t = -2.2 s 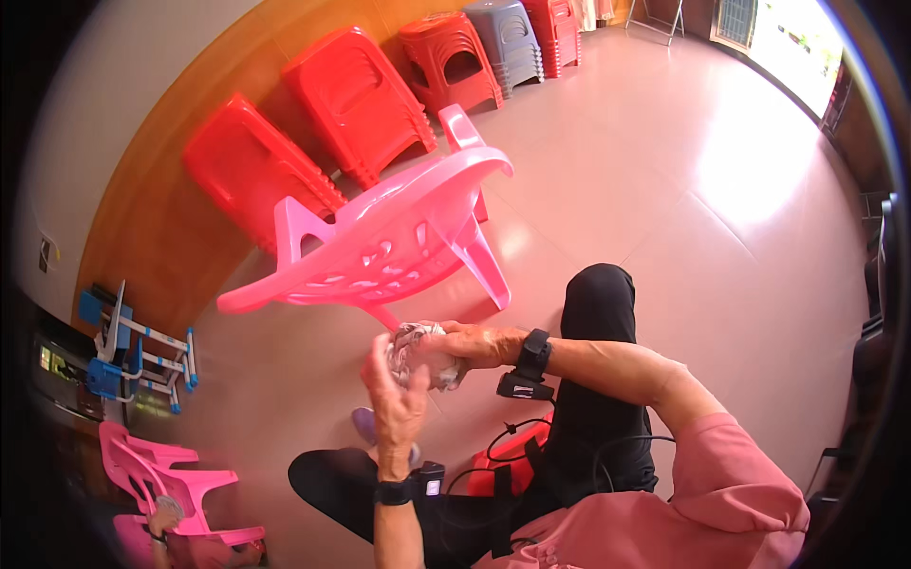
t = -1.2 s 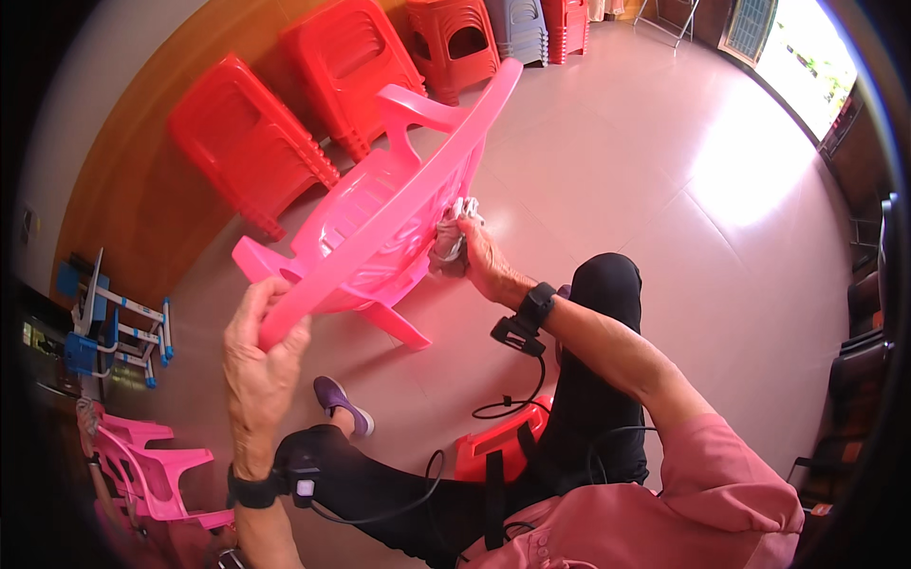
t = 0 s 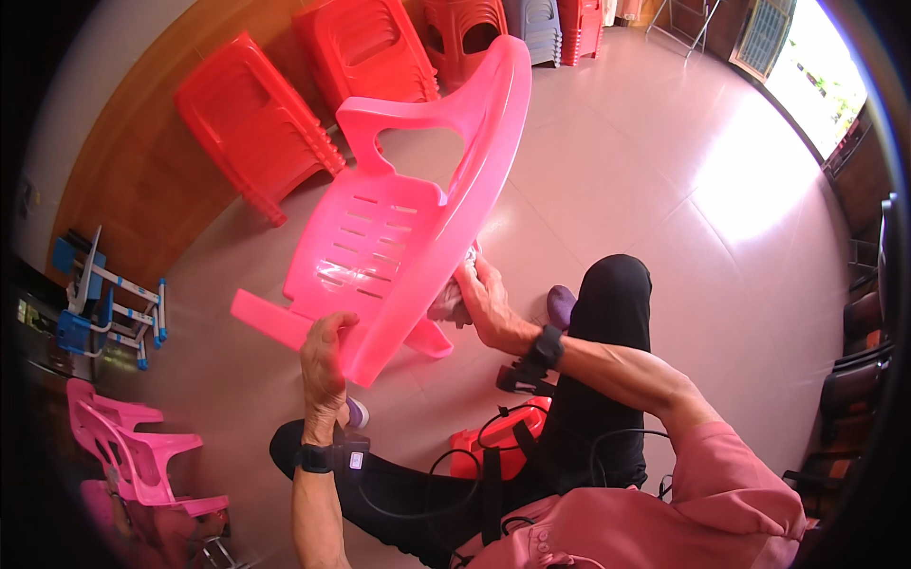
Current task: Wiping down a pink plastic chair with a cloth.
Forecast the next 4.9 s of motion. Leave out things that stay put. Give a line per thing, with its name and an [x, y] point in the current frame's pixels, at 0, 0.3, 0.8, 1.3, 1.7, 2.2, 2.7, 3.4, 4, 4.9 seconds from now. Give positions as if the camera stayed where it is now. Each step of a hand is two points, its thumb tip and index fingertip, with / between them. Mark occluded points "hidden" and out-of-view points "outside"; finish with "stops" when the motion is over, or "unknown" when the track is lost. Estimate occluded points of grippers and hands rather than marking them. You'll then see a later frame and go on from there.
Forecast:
pink plastic armchair: [406, 228] [397, 250] [407, 215] [404, 208] [411, 204] [426, 205] [439, 191] [427, 189] [432, 188] [425, 203]
crumpled grey-white cloth: [453, 294] [462, 308] [470, 249] [437, 296] [438, 294] [448, 287] [450, 323] [440, 228] [428, 240] [431, 338]
left hand: [328, 330]/[349, 321] [328, 340]/[347, 337] [400, 243]/[405, 243] [274, 277]/[261, 266] [264, 293]/[283, 283] [318, 306]/[333, 295] [369, 279]/[389, 280] [422, 315]/[397, 281] [420, 319]/[392, 288] [395, 327]/[389, 291]
right hand: [453, 263]/[445, 267] [413, 361]/[442, 299] [442, 257]/[451, 237] [438, 266]/[436, 260] [442, 277]/[438, 257] [452, 274]/[461, 243] [445, 301]/[443, 312] [446, 244]/[449, 228] [464, 253]/[466, 235] [427, 342]/[423, 334]

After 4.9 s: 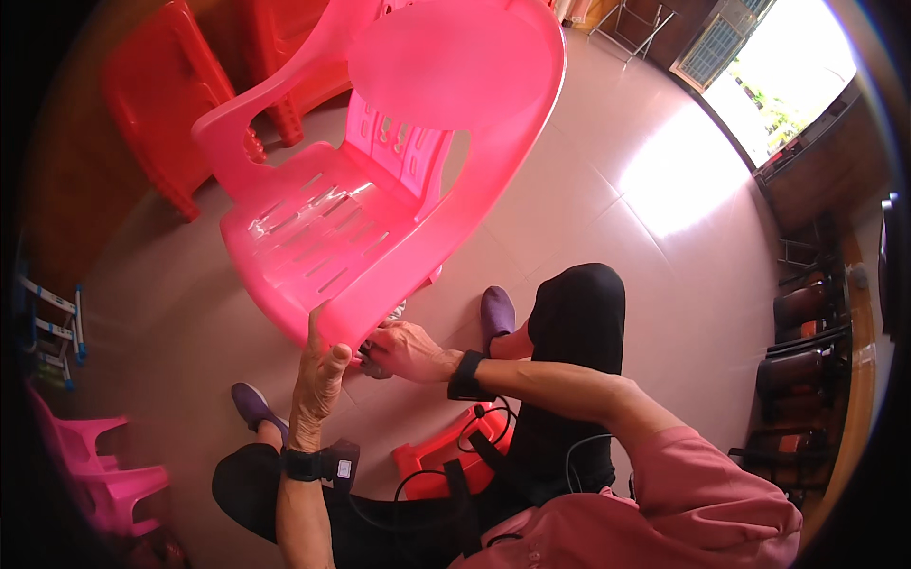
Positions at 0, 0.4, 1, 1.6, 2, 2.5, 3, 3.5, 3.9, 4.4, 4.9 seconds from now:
pink plastic armchair: [373, 192] [377, 186] [362, 188] [347, 188] [295, 233] [271, 244] [263, 228] [242, 247] [240, 253] [281, 239] [276, 247]
crumpled grey-white cloth: [376, 349] [435, 302] [402, 342] [440, 299] [462, 251] [325, 233] [298, 252] [336, 241] [250, 279] [284, 413] [337, 261]
left hand: [346, 351]/[327, 300] [346, 353]/[332, 304] [350, 345]/[332, 290] [379, 329]/[357, 296] [457, 354]/[392, 301] [288, 315]/[242, 292] [154, 297]/[129, 292] [156, 298]/[148, 317] [161, 324]/[167, 343] [165, 329]/[167, 347] [166, 345]/[167, 348]
right hand: [373, 354]/[366, 344] [435, 267]/[431, 270] [409, 324]/[400, 319] [454, 262]/[446, 255] [454, 215]/[444, 219] [296, 198]/[313, 191] [268, 232]/[284, 209] [317, 258]/[331, 213] [253, 289]/[250, 256] [299, 416]/[277, 396] [340, 274]/[345, 237]

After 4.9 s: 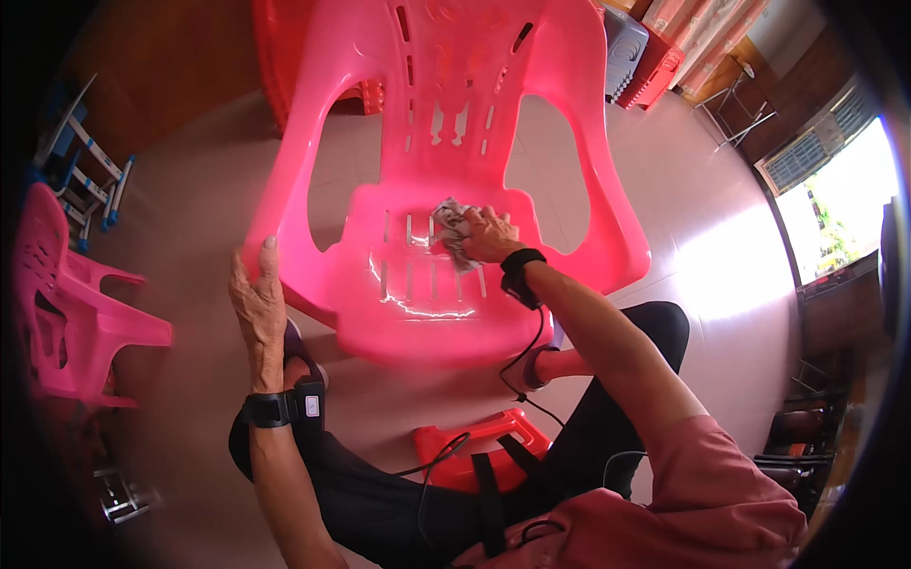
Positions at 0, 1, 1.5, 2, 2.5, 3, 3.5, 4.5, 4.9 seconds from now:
pink plastic armchair: [441, 192] [446, 196] [431, 201] [426, 195] [439, 187] [433, 186] [435, 182] [417, 165] [430, 160]
crumpled grey-white cloth: [453, 230] [518, 317] [352, 308] [342, 317] [314, 188] [271, 281] [332, 295] [380, 53] [407, 189]
left hand: [267, 240]/[253, 245] [263, 236]/[254, 232] [254, 240]/[268, 258] [249, 245]/[265, 260] [226, 253]/[267, 233] [194, 263]/[249, 232] [280, 252]/[256, 235] [300, 260]/[276, 257] [304, 261]/[276, 261]
right hand: [454, 243]/[466, 212] [535, 320]/[538, 290] [357, 270]/[363, 254] [349, 325]/[340, 290] [324, 173]/[319, 134] [286, 306]/[265, 292] [337, 289]/[325, 270] [403, 70]/[393, 43] [414, 207]/[418, 182]

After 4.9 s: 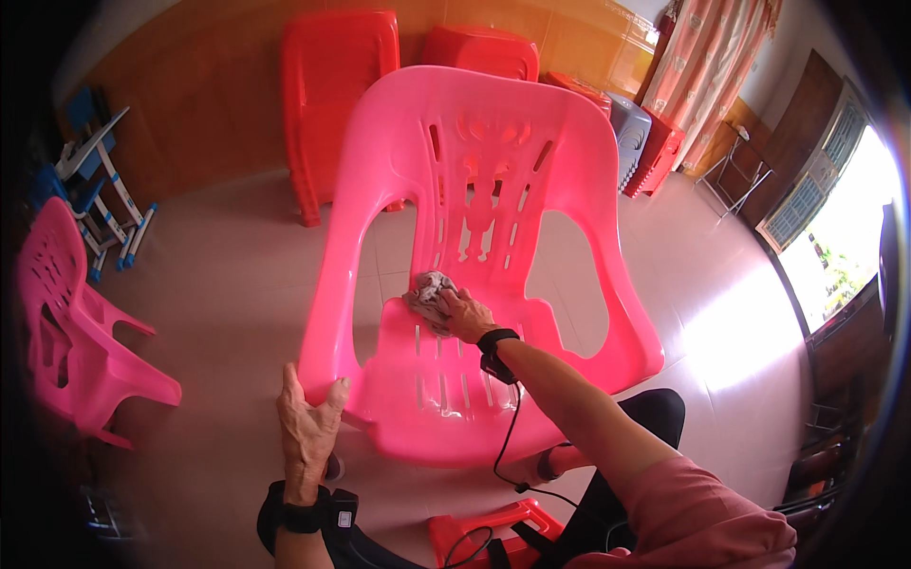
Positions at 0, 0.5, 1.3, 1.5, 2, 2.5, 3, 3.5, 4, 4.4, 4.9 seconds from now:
pink plastic armchair: [467, 292] [469, 294] [471, 293] [469, 294] [457, 296] [443, 298] [460, 297] [445, 302] [449, 304] [459, 308] [463, 309]
crumpled grey-white cloth: [431, 299] [485, 120] [550, 129] [554, 155] [507, 241] [472, 289] [420, 300] [484, 294] [373, 337] [386, 401] [537, 411]
left hand: [344, 379]/[313, 372] [332, 381]/[306, 373] [334, 379]/[309, 372] [338, 378]/[314, 371] [345, 379]/[312, 372] [350, 381]/[319, 372] [344, 378]/[313, 376] [352, 373]/[326, 365] [346, 370]/[323, 358] [347, 367]/[316, 359] [348, 368]/[315, 352]
right hand: [438, 317]/[442, 292] [507, 109]/[494, 89] [569, 128]/[570, 104] [552, 160]/[563, 134] [510, 256]/[515, 238] [458, 318]/[473, 278] [431, 338]/[430, 308] [472, 304]/[478, 299] [380, 361]/[382, 338] [406, 446]/[397, 419] [550, 437]/[543, 394]

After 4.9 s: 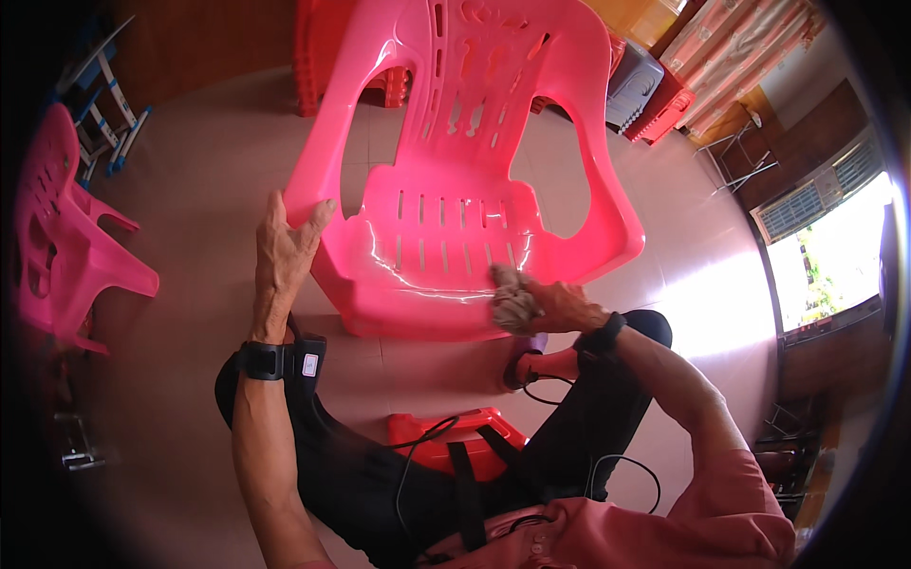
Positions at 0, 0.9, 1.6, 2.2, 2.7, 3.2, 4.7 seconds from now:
pink plastic armchair: [453, 171] [444, 176] [421, 174] [421, 174] [421, 174] [421, 174] [438, 165]
crumpled grey-white cloth: [514, 300] [530, 274] [488, 313] [477, 319] [487, 318] [493, 318] [494, 297]
left hand: [330, 204]/[299, 196] [330, 200]/[293, 208] [432, 236]/[413, 206] [425, 235]/[405, 215] [419, 233]/[399, 219] [407, 240]/[384, 227] [283, 223]/[247, 227]
right hand: [524, 328]/[521, 284] [544, 291]/[546, 271] [511, 318]/[496, 302] [502, 324]/[486, 309] [508, 321]/[494, 307] [515, 322]/[506, 313] [514, 296]/[513, 280]

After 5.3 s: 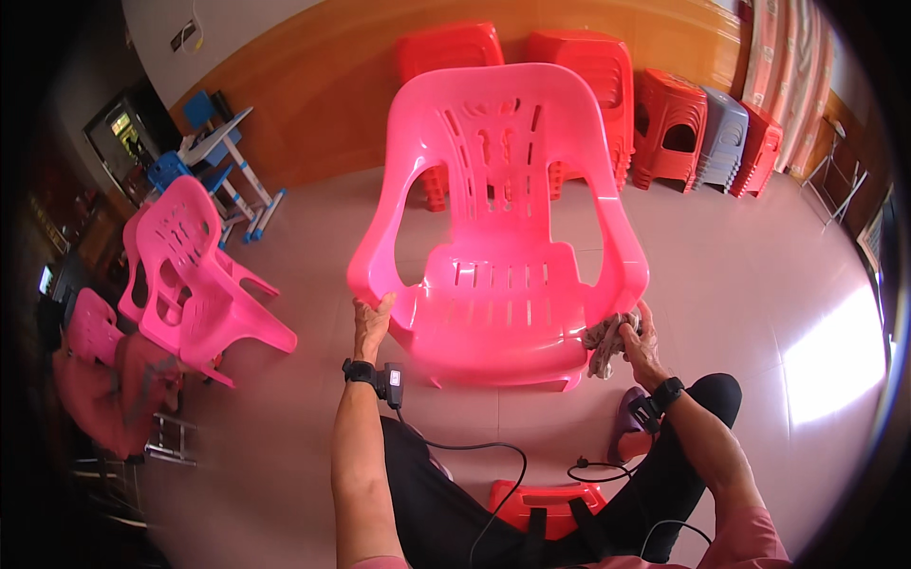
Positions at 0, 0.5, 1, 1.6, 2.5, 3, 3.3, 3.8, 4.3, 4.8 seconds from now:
pink plastic armchair: [501, 249] [492, 240] [423, 217] [360, 225] stops
crumpled grey-white cloth: [609, 340] [602, 326] [524, 270] [544, 299] [577, 348] [568, 335] [562, 333] [554, 349] [566, 324] [548, 347]
small red plastic stool: [547, 509] [547, 509] [547, 509] [547, 509] [547, 509] [547, 509] [547, 509] [565, 494] [543, 496] [518, 501]
left hand: [392, 294]/[367, 298] [394, 291]/[373, 292] [347, 293]/[316, 291] [333, 369]/[316, 366] [556, 383]/[548, 379] [584, 483]/[578, 476] [570, 471]/[566, 474] [583, 533]/[581, 516] [540, 532]/[534, 527] [526, 535]/[527, 520]
right hand: [623, 326]/[633, 303] [613, 315]/[619, 297] [529, 262]/[533, 243] [483, 362]/[472, 353] [582, 332]/[578, 324] [575, 320]/[570, 316] [569, 322]/[566, 319] [567, 344]/[559, 338] [583, 318]/[581, 320] [563, 340]/[557, 334]

